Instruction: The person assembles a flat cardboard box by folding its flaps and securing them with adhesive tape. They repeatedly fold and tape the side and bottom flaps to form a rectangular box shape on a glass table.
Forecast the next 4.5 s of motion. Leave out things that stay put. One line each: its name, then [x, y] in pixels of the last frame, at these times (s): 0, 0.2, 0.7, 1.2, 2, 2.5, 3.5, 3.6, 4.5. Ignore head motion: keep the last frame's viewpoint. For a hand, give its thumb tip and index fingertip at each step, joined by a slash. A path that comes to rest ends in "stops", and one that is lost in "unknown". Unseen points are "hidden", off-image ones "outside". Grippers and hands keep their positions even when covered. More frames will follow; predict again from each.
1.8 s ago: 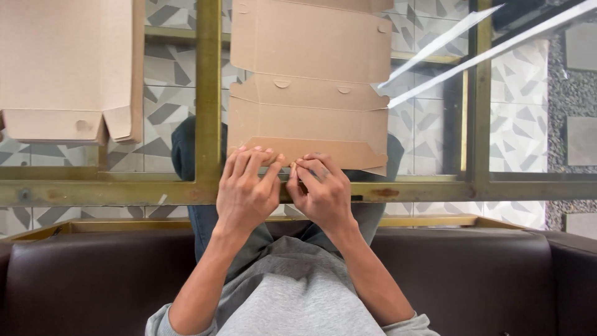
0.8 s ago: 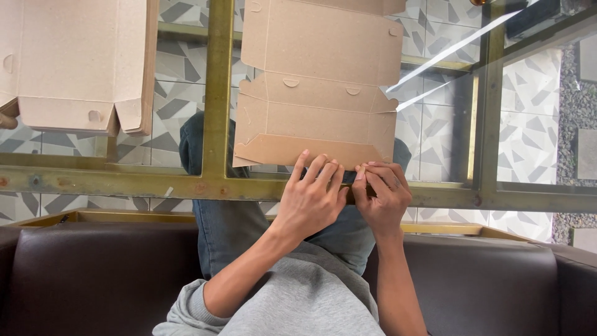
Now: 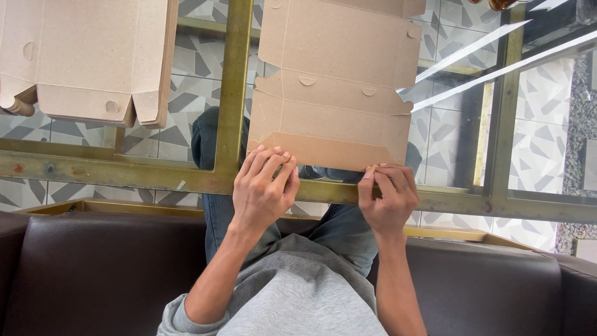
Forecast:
left hand: [295, 167]/[296, 159] [295, 166]/[296, 159] [294, 165]/[297, 159] [306, 168]/[306, 160] [303, 172]/[307, 164] [294, 168]/[298, 159] [316, 175]/[313, 160] [339, 185]/[335, 168] [309, 178]/[309, 165]
right hand: [368, 169]/[367, 171] [335, 168]/[334, 172] [329, 170]/[328, 176] [362, 171]/[359, 174] [360, 171]/[359, 172] [313, 171]/[312, 171] [366, 172]/[363, 174] stops

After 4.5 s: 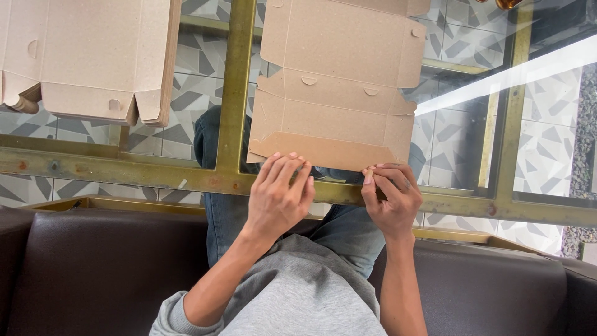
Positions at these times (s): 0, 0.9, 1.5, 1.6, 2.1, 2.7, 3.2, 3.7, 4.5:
left hand: [311, 177]/[311, 165] [299, 175]/[303, 163] [301, 177]/[303, 165] [309, 176]/[307, 163] [351, 186]/[348, 166] [294, 163]/[287, 141] [275, 169]/[283, 171] [281, 151]/[283, 134] [324, 206]/[317, 158]
right hand: [366, 171]/[363, 171] [311, 169]/[309, 170] [369, 170]/[366, 171] [370, 169]/[366, 170] [370, 169]/[366, 170] [362, 169]/[366, 162] [352, 186]/[375, 162] [371, 162]/[387, 148] [314, 210]/[336, 158]

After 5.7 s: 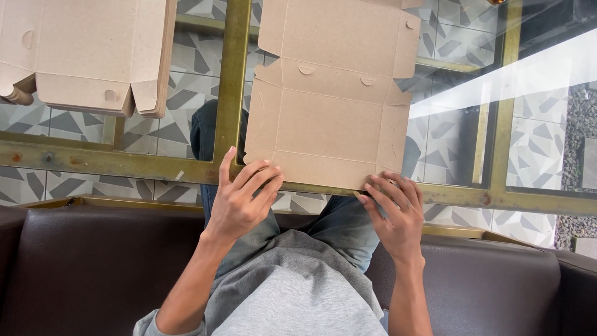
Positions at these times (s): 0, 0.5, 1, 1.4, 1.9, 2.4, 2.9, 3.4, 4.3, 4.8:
flat brown cardboard box blank: [336, 73] [335, 75] [331, 87] [332, 86] [334, 77] [333, 77] [339, 80] stops
left hand: [278, 180]/[283, 178] [287, 183]/[286, 165] [279, 175]/[285, 163] [302, 169]/[305, 165] [330, 198]/[322, 153] [312, 195]/[298, 151] [300, 159]/[298, 147] [334, 190]/[331, 166] [300, 170]/[300, 161] [313, 176]/[304, 160]
right hand: [360, 195]/[365, 186] [356, 195]/[369, 174] [378, 186]/[381, 180] [330, 183]/[342, 167] [322, 209]/[334, 158] [357, 188]/[363, 162] [357, 168]/[373, 156] [336, 181]/[341, 168] [310, 179]/[309, 164] [359, 180]/[358, 175]

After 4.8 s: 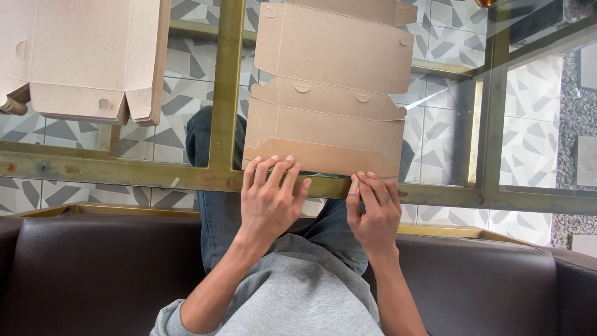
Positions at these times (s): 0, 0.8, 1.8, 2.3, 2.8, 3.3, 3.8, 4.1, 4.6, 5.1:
flat brown cardboard box blank: [331, 88] [330, 87] [328, 86] [327, 96] [324, 100] [328, 106] [328, 102] [325, 98] [323, 95] [332, 88]
left hand: [307, 181]/[298, 165] [322, 187]/[313, 168] [271, 175]/[245, 140] [258, 187]/[260, 186] [259, 196]/[263, 183] [269, 193]/[266, 185] [287, 186]/[296, 179] [313, 202]/[313, 173] [301, 209]/[293, 168] [309, 195]/[295, 157]
right hand: [353, 184]/[352, 179] [355, 182]/[350, 180] [360, 181]/[408, 150] [376, 199]/[382, 187] [364, 205]/[371, 192] [360, 202]/[365, 191] [319, 199]/[333, 180] [307, 215]/[314, 177] [313, 220]/[326, 175] [311, 189]/[321, 165]

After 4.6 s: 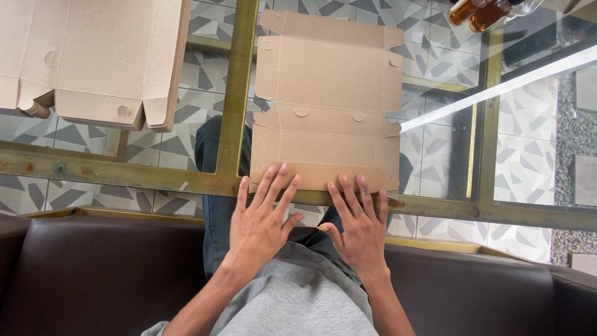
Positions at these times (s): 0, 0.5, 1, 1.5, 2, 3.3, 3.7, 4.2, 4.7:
flat brown cardboard box blank: [328, 108] [337, 102] [337, 103] [334, 109] [333, 92] [335, 82] [333, 80] [331, 81] [329, 76]
left hand: [304, 215]/[298, 176] [313, 202]/[300, 166] [313, 198]/[299, 166] [325, 182]/[300, 165] [319, 178]/[335, 121] [320, 166]/[341, 99] [323, 147]/[340, 101] [343, 146]/[352, 104] [337, 141]/[354, 100]
right hand: [316, 227]/[329, 184] [314, 196]/[324, 174] [331, 203]/[337, 179] [326, 199]/[337, 183] [331, 180]/[337, 133] [333, 163]/[330, 117] [334, 162]/[349, 127] [330, 172]/[342, 155] [301, 168]/[312, 155]

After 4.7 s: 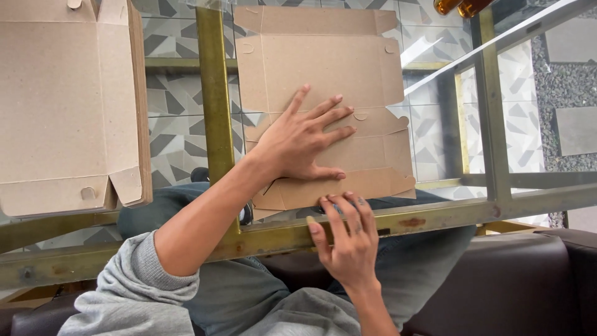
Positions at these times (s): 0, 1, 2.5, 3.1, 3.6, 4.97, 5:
right hand: [313, 222]/[321, 202] [355, 207]/[362, 199] [293, 223]/[297, 207] [346, 206]/[347, 200] [323, 213]/[325, 204] [354, 203]/[355, 199] [348, 206]/[351, 200]

